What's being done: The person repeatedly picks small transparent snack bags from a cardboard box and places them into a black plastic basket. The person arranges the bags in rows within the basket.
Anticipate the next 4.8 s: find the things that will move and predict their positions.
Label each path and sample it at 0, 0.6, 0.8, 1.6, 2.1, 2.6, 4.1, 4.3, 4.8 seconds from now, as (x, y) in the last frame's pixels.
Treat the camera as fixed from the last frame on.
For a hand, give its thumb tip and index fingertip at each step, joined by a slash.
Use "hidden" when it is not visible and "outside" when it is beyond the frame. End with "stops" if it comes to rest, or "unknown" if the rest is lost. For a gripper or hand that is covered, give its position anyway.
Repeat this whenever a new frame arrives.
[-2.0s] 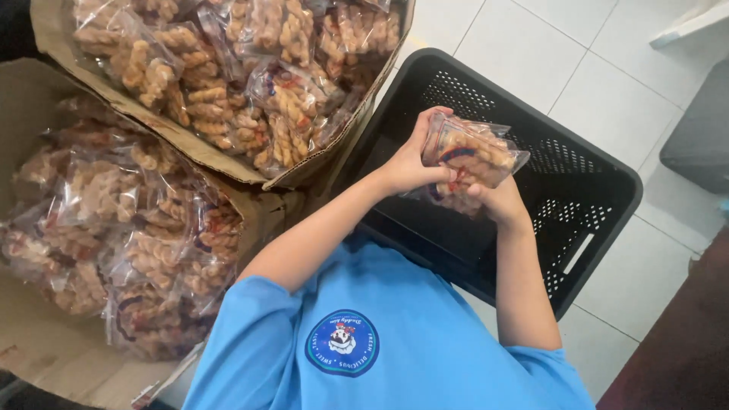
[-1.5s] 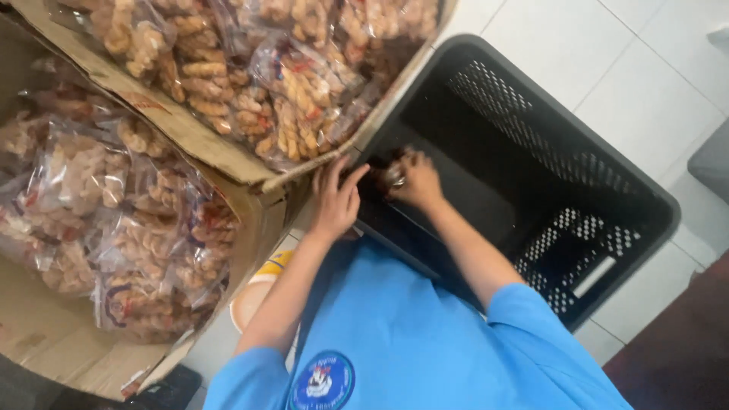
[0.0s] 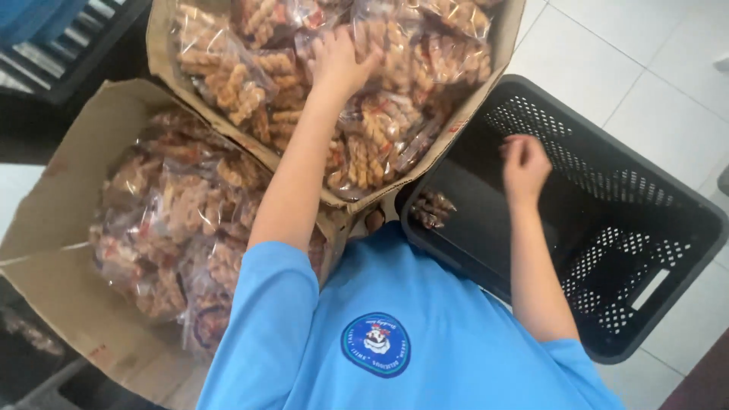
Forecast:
clear bag of twisted snacks: (382, 51) (419, 83) (461, 110) (483, 183) (613, 139) (511, 206) (582, 197) (579, 209) (542, 214)
clear bag of twisted snacks: (384, 117) (384, 117) (384, 117) (436, 141) (470, 195) (475, 201) (465, 189) (457, 191) (458, 177)
left hand: (378, 50)/(347, 34) (420, 110)/(398, 111) (345, 63)/(382, 72) (450, 178)/(436, 151) (472, 214)/(465, 199) (454, 207)/(459, 201) (452, 194)/(437, 169) (468, 214)/(432, 166) (461, 197)/(445, 166)
right hand: (520, 141)/(508, 143) (460, 115)/(435, 74) (488, 109)/(479, 102) (490, 193)/(471, 164) (563, 150)/(623, 143) (489, 252)/(534, 193) (637, 217)/(593, 184) (621, 234)/(561, 245) (568, 223)/(532, 193)

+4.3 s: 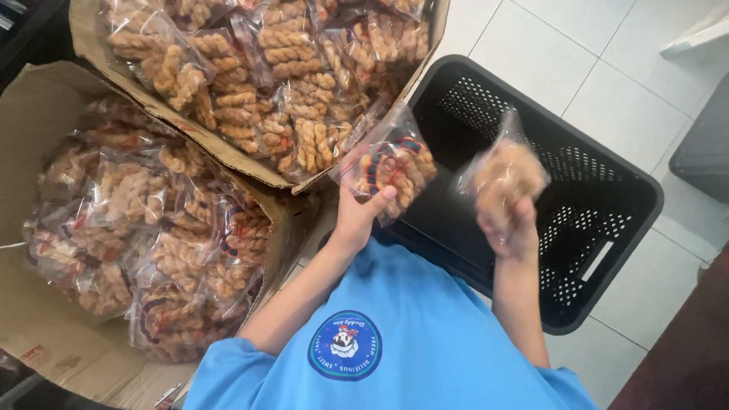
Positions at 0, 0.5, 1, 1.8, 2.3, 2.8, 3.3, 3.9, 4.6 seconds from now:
clear bag of twisted snacks: (506, 180) (476, 189) (448, 173) (442, 180) (446, 163) (473, 162) (477, 174) (479, 170) (470, 125)
clear bag of twisted snacks: (390, 167) (391, 155) (425, 161) (435, 188) (434, 158) (459, 157) (465, 168) (466, 162) (455, 118)
clear bag of twisted snacks: (287, 41) (287, 41) (287, 41) (287, 41) (298, 44) outside (377, 24) (279, 80) (279, 80)
left hand: (399, 188)/(364, 144) (393, 173)/(378, 144) (374, 175)/(406, 156) (430, 221)/(416, 157) (298, 29)/(282, 4) outside outside/(354, 17) (312, 66)/(279, 15) (134, 65)/(144, 69)
right hand: (539, 199)/(492, 216) (498, 195)/(467, 170) (460, 190)/(453, 164) (419, 220)/(423, 179) (438, 189)/(445, 147) (464, 180)/(473, 151) (469, 193)/(475, 168) (477, 187)/(473, 166) (477, 142)/(466, 121)

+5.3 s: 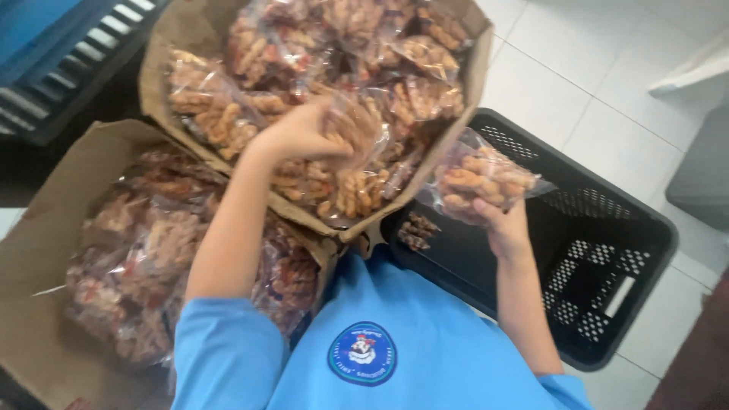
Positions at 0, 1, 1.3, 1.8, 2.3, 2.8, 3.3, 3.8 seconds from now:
clear bag of twisted snacks: (484, 180) (558, 228) (554, 241) (583, 235) (515, 197) (425, 199) (422, 212) hidden
clear bag of twisted snacks: (470, 177) (548, 230) (546, 242) (577, 238) (511, 200) (422, 205) hidden hidden
clear bag of twisted snacks: (353, 128) (537, 225) (537, 239) (575, 230) (511, 191) (427, 191) hidden hidden
left hand: (356, 160)/(335, 132) (526, 250)/(513, 169) (532, 267)/(533, 192) (567, 271)/(557, 200) (505, 206)/(475, 160) (425, 217)/(437, 195) (418, 220)/(429, 201) (466, 181)/(474, 173)
right hand: (468, 192)/(488, 167) (547, 220)/(521, 207) (618, 263)/(524, 211) (578, 275)/(590, 197) (493, 211)/(519, 178) (423, 193)/(421, 183) (419, 205)/(423, 192) (425, 194)/(433, 177)

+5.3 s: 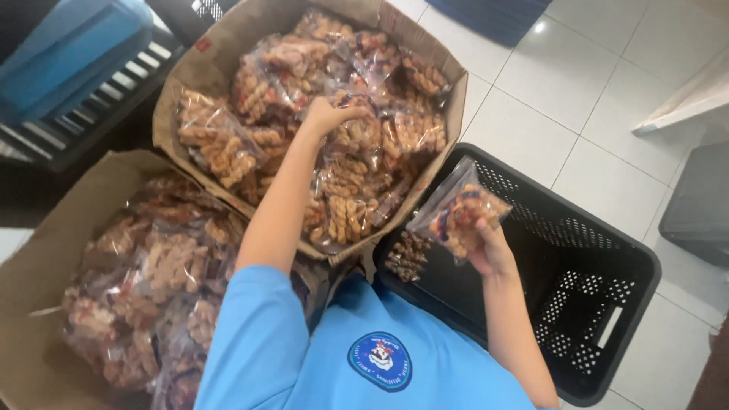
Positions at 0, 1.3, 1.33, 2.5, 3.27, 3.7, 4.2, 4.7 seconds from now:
clear bag of twisted snacks: (465, 214) (473, 223) (472, 221) (444, 197) (431, 204) stops
clear bag of twisted snacks: (353, 128) (463, 233) (460, 232) (440, 201) (428, 211) stops
clear bag of twisted snacks: (412, 132) (412, 132) (412, 132) (412, 132) (412, 132) (412, 131) (473, 142) (490, 200)
left hand: (365, 114)/(347, 112) (421, 193)/(429, 196) (424, 188)/(433, 194) (425, 247)/(430, 228) (433, 254)/(439, 226) (412, 152)/(441, 121) (461, 212)/(475, 145) (407, 140)/(381, 116)
right hand: (478, 214)/(465, 199) (472, 239)/(473, 210) (467, 237)/(478, 200) (441, 196)/(450, 182) (419, 207)/(429, 191) (470, 182)/(466, 175) (467, 164)/(462, 132) (493, 212)/(502, 191)

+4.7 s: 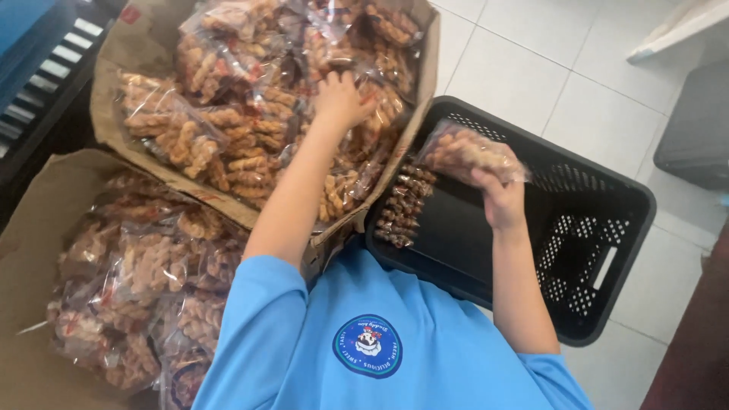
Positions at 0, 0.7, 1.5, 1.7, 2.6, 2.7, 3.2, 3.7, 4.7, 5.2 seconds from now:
clear bag of twisted snacks: (473, 156) (480, 159) (533, 138) (495, 140) (434, 137) (431, 139) stops
clear bag of twisted snacks: (374, 108) (395, 139) (526, 129) (492, 136) (429, 143) (426, 147) (422, 155) (421, 153) (427, 150) (427, 150)
left hand: (377, 99)/(347, 75) (406, 129)/(389, 121) (479, 146)/(454, 92) (426, 199)/(426, 183) (407, 224)/(414, 208) (406, 224)/(414, 208) (407, 224)/(416, 211) (407, 227)/(414, 214) (400, 228)/(411, 218) (402, 228)/(411, 219)
right hand: (473, 172)/(482, 147) (491, 157)/(488, 144) (516, 161)/(540, 123) (483, 158)/(514, 117) (424, 153)/(427, 140) (423, 154)/(426, 141) (430, 162)/(434, 161) (433, 139)/(445, 146) (408, 231)/(408, 224) (407, 208)/(414, 180)

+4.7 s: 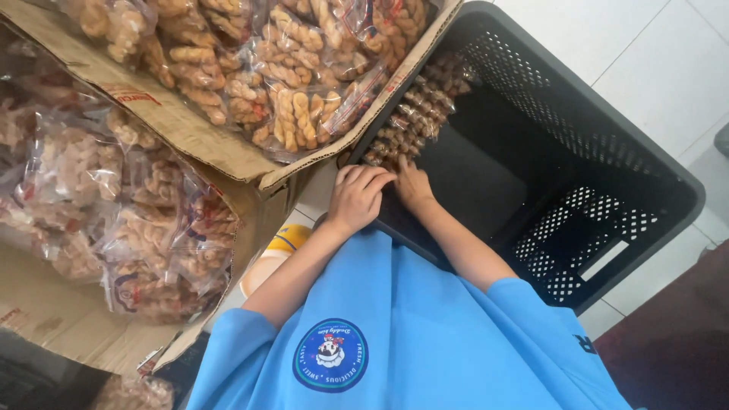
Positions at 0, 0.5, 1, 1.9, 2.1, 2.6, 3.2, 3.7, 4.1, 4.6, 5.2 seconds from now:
clear bag of twisted snacks: (290, 48) (290, 48) (290, 48) (290, 48) (287, 48) (271, 37) (396, 87) (382, 127) (409, 159) (445, 154) (400, 175)
clear bag of twisted snacks: outside outside outside outside outside (308, 2) (289, 4) (271, 21) (402, 106) (279, 102) (393, 129)
left hand: (376, 185)/(391, 177) (378, 186)/(391, 178) (378, 185)/(393, 177) (311, 107)/(314, 88) (305, 126)/(307, 80) (242, 108)/(273, 19) (269, 62)/(282, 17) (265, 75)/(237, 44) (377, 182)/(389, 152) (283, 130)/(247, 135) (344, 259)/(368, 180)
right hand: (395, 177)/(398, 168) (398, 152)/(416, 119) (422, 130)/(421, 112) (474, 97)/(463, 83) (451, 98)/(432, 87) (267, 123)/(279, 97) (382, 109)/(394, 81) (372, 142)/(397, 109) (430, 161)/(420, 104) (434, 179)/(477, 133) (380, 206)/(435, 138)

